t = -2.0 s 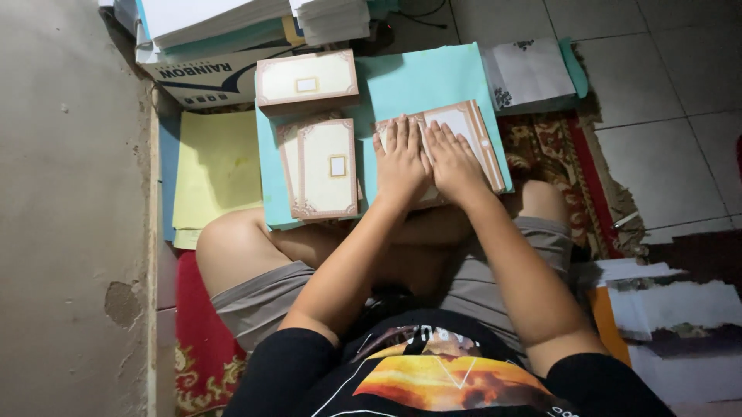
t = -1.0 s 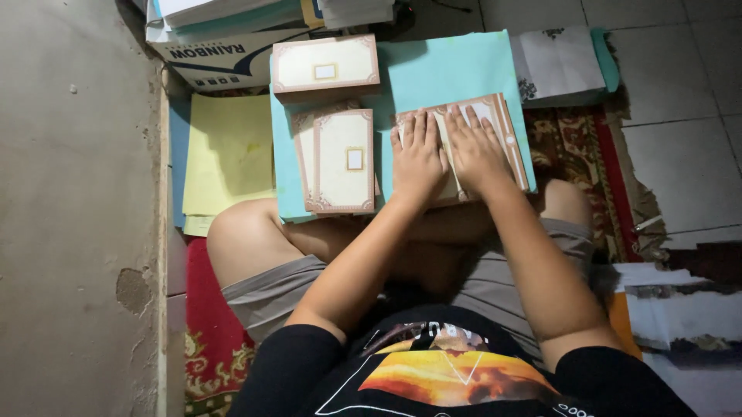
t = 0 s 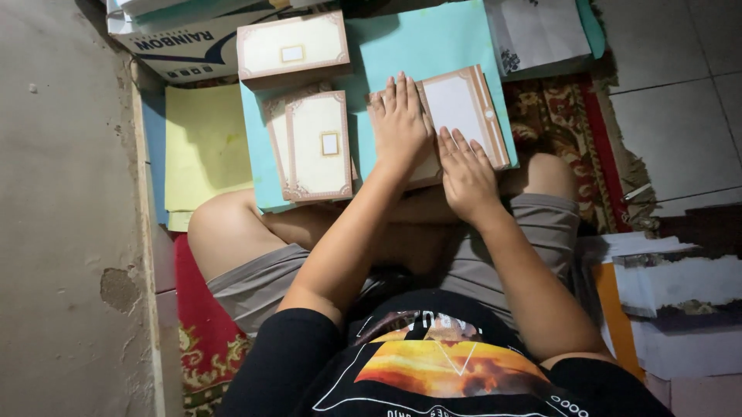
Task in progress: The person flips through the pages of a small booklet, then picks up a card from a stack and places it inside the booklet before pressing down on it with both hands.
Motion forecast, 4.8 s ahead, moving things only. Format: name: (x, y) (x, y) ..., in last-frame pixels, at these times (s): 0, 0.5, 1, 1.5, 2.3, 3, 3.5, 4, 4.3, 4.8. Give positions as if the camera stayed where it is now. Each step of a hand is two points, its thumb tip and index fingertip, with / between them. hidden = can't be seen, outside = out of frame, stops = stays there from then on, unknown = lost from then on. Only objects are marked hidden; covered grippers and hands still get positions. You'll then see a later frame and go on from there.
cream card with brown ornate border: (403, 137) (404, 138) (405, 136) (407, 136) (405, 132) (334, 113) (325, 139) stops
cream card with brown ornate border: (451, 119) (451, 119) (451, 119) (451, 119) (451, 119) (451, 119) (451, 119) (434, 124) (423, 123) (419, 128)
left hand: (422, 108)/(408, 77) (421, 107)/(407, 78) (425, 109)/(408, 77) (420, 113)/(409, 80) (440, 153)/(449, 120) (375, 174)/(383, 153) (424, 172)/(432, 147) (444, 157)/(442, 123) (444, 134)/(442, 124) (438, 127)/(442, 126)
right hand: (447, 172)/(436, 135) (433, 124)/(415, 91) (446, 158)/(429, 123) (434, 123)/(413, 90) (453, 171)/(455, 137) (455, 173)/(458, 136) (445, 169)/(446, 143) (489, 150)/(503, 130) (467, 163)/(465, 141) (459, 182)/(482, 154)

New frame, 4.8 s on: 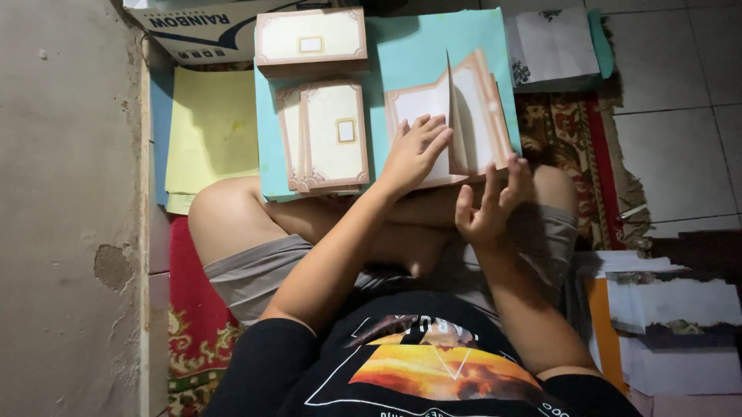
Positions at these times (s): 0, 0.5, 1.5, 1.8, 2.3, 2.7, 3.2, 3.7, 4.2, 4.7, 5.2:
cream card with brown ornate border: (431, 132) (427, 131) (413, 139) stops
left hand: (449, 133)/(452, 132) (413, 137)/(392, 90) (436, 137)/(430, 101) (431, 133)/(419, 98) (433, 129)/(415, 96) (441, 128)/(430, 94) (433, 113)/(418, 82) stops
right hand: (466, 188)/(491, 162) (452, 184)/(446, 148) (446, 136)/(430, 105) (450, 152)/(433, 119) (447, 125)/(425, 87) (454, 166)/(443, 131) (441, 129)/(435, 103) (452, 167)/(441, 130) (436, 118)/(423, 88) (451, 179)/(438, 135) (450, 148)/(431, 112)

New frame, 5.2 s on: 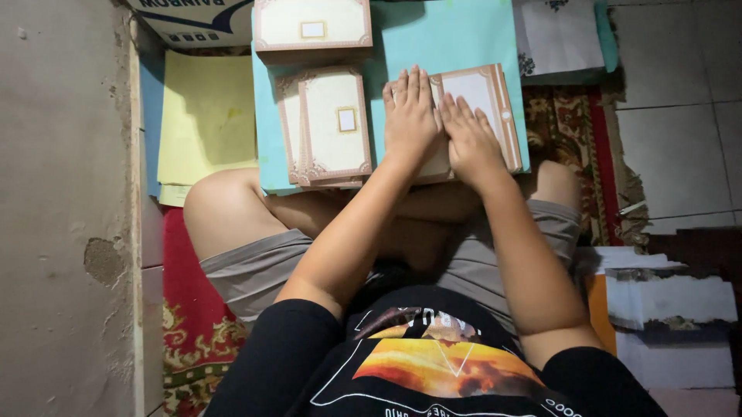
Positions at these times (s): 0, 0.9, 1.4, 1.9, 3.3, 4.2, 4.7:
left hand: (437, 105)/(422, 71) (435, 104)/(422, 70) (433, 106)/(422, 71) (444, 107)/(441, 70) (439, 101)/(419, 69) stops
right hand: (458, 138)/(439, 101) (459, 163)/(451, 123) (447, 109)/(439, 74) (459, 171)/(454, 134) (459, 138)/(444, 102) (460, 159)/(443, 117) (451, 121)/(436, 83)

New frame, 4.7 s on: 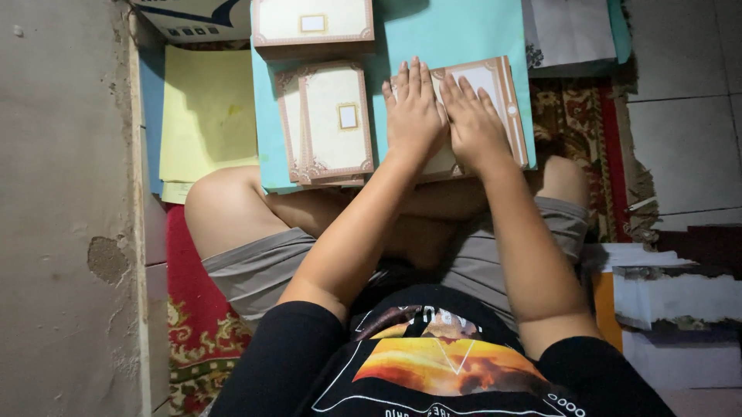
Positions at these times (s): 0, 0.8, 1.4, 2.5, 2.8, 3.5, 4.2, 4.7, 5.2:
cream card with brown ornate border: (420, 127) (417, 126) (420, 120) (331, 124) (323, 126) stops
cream card with brown ornate border: (470, 115) (470, 115) (470, 115) (470, 115) (470, 115) (470, 115) (443, 115) (431, 117) (426, 126)
left hand: (437, 100)/(423, 64) (441, 92)/(430, 60) (450, 126)/(451, 95) (399, 175)/(387, 142) (458, 138)/(460, 105) (464, 143)/(461, 104) (437, 116)/(452, 109) (457, 135)/(452, 105) (446, 119)/(446, 82)
right hand: (455, 119)/(441, 80) (446, 101)/(442, 70) (464, 144)/(460, 110) (484, 138)/(485, 116) (479, 139)/(480, 120) (509, 137)/(530, 113) (467, 172)/(455, 136) (461, 151)/(454, 136) (461, 154)/(449, 125)

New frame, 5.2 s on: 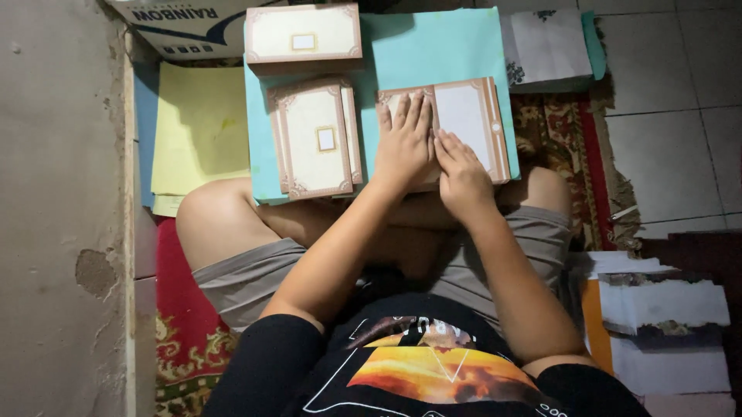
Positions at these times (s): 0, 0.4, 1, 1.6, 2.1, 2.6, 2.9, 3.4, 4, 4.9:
left hand: (430, 134)/(429, 100) (428, 135)/(423, 100) (424, 132)/(419, 97) (425, 133)/(418, 97) (436, 123)/(433, 89) (425, 143)/(422, 110) (431, 122)/(428, 89) (428, 135)/(421, 101) (424, 136)/(417, 98) (435, 116)/(433, 86)
right hand: (444, 167)/(433, 139) (444, 154)/(429, 119) (433, 124)/(421, 91) (440, 152)/(432, 116) (443, 170)/(436, 134) (437, 129)/(428, 98) (432, 130)/(432, 99) (441, 171)/(436, 138) (430, 119)/(425, 86) (443, 164)/(437, 129)

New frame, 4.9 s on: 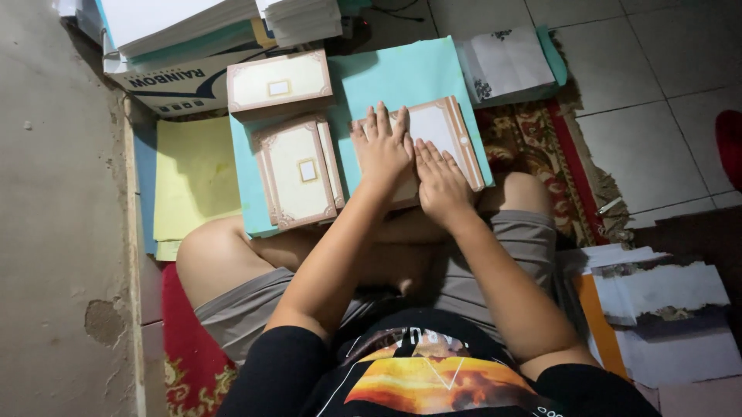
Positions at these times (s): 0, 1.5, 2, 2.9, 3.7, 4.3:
cream card with brown ornate border: (386, 161) (374, 161) (316, 171) stops
cream card with brown ornate border: (431, 142) (431, 142) (431, 142) (414, 152) (396, 152) (393, 154)
left hand: (409, 137)/(404, 110) (403, 197)/(412, 175) (377, 216)/(363, 186) (425, 175)/(415, 141) (415, 151)/(418, 143) (391, 137)/(378, 119)
right hand: (423, 180)/(413, 148) (436, 167)/(431, 145) (433, 168)/(428, 149) (467, 161)/(475, 145) (413, 192)/(416, 158) (413, 188)/(411, 163)

